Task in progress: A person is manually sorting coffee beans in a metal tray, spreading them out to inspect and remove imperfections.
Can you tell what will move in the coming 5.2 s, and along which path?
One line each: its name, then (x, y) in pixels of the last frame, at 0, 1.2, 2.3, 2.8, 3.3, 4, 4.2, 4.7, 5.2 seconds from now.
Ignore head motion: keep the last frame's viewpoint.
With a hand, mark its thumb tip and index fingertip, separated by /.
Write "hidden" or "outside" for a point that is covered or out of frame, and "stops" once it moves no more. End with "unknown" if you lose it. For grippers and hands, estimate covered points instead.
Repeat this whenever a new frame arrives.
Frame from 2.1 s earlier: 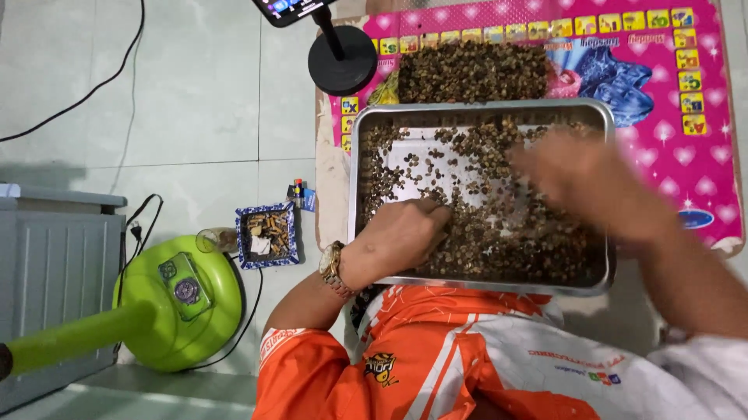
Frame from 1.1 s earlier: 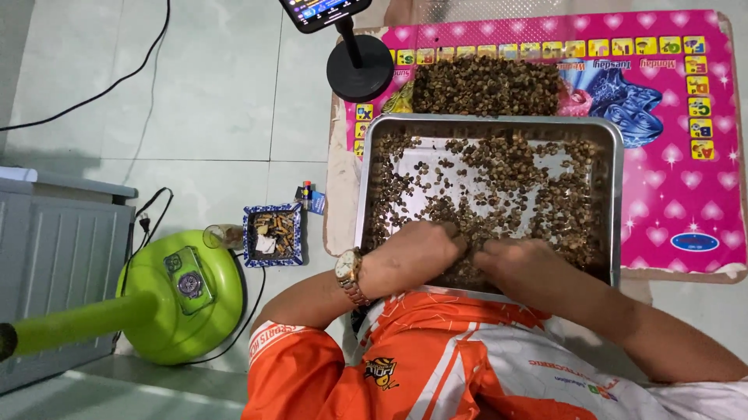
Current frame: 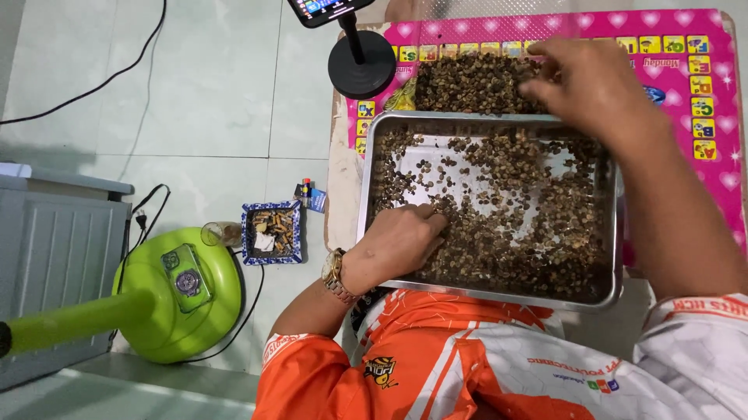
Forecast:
loose brown coffee beans: (497, 239) (490, 239) (489, 224) (493, 238) (494, 241) (490, 220) (487, 215) (488, 213) (496, 238)
left hand: (435, 236)/(429, 230) (431, 243)/(431, 237) (429, 240)/(433, 238) (426, 240)/(424, 230) (424, 250)/(426, 232) (425, 250)/(436, 245) (431, 243)/(436, 242) (434, 241)/(432, 235) (430, 234)/(427, 227)
right hand: (531, 85)/(534, 48) (495, 208)/(487, 204) (483, 262)/(469, 258) (505, 156)/(514, 162) (482, 181)/(479, 157) (471, 255)/(465, 254) (477, 243)/(470, 245) (483, 244)/(474, 244) (531, 77)/(527, 77)

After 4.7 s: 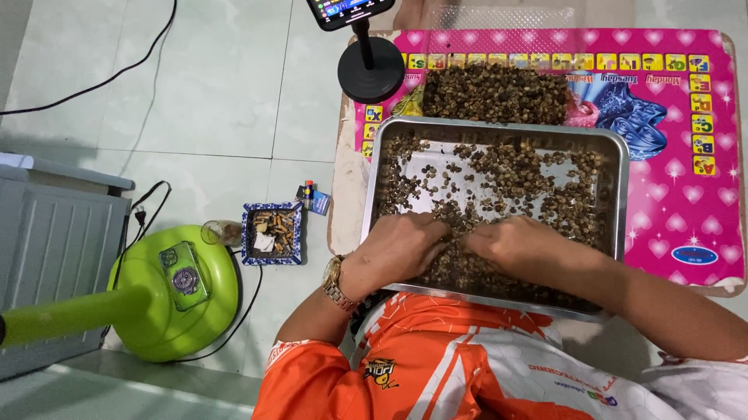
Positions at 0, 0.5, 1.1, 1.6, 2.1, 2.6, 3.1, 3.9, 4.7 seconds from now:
loose brown coffee beans: (491, 219) (500, 244) (481, 241) (493, 228) (494, 227) (494, 244) (498, 245) (493, 229) (488, 245)
left hand: (437, 246)/(435, 239) (433, 238)/(431, 231) (423, 240)/(425, 235) (428, 258)/(438, 254) (432, 257)/(438, 249) (435, 255)/(437, 246) (433, 255)/(436, 242) (421, 254)/(433, 249) (425, 251)/(438, 251)
right hand: (485, 249)/(476, 249) (537, 86)/(533, 86) (489, 257)/(493, 238) (486, 263)/(485, 266) (488, 252)/(487, 258) (502, 202)/(504, 207) (533, 91)/(534, 68) (480, 260)/(477, 262) (489, 224)/(479, 227)

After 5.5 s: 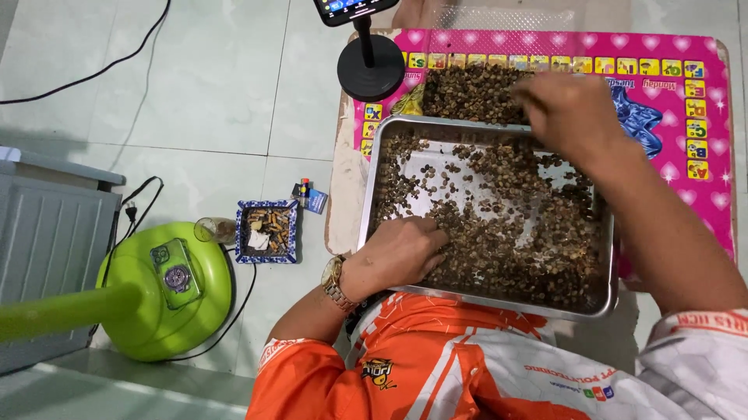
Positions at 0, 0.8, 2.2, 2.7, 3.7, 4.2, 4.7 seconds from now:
loose brown coffee beans: (491, 245) (491, 245) (487, 230) (492, 244) (484, 222) (488, 244) (492, 243)
left hand: (435, 257)/(434, 245) (429, 260)/(432, 247) (424, 255)/(433, 252) (423, 235)/(428, 232) (423, 235)/(415, 200) (418, 259)/(425, 249) (416, 251)/(415, 256)
right hand: (528, 86)/(517, 93) (518, 195)/(512, 183) (474, 261)/(476, 265) (531, 95)/(531, 87) (474, 261)/(475, 247) (490, 206)/(489, 215) (498, 126)/(500, 86)

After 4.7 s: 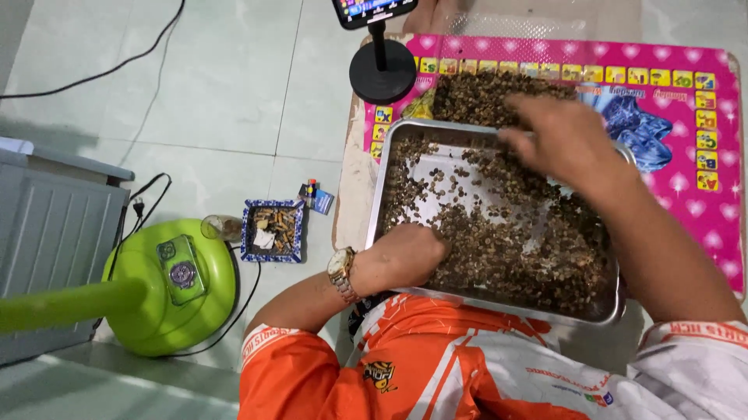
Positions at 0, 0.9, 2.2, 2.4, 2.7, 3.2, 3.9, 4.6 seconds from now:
loose brown coffee beans: (497, 249) (488, 241) (488, 250) (494, 251) (494, 249) (480, 231) (494, 248) (483, 230)
left hand: (420, 254)/(419, 259) (471, 117)/(476, 131) (431, 247)/(437, 242) (434, 245)/(430, 240) (429, 246)/(427, 236) (425, 236)/(435, 226) (420, 240)/(430, 237) (440, 178)/(444, 185)
right hand: (506, 131)/(509, 92) (503, 258)/(495, 228) (493, 207)/(490, 210) (527, 119)/(527, 117) (518, 111)/(515, 78) (481, 267)/(476, 246) (517, 104)/(518, 104) (483, 265)/(482, 252)

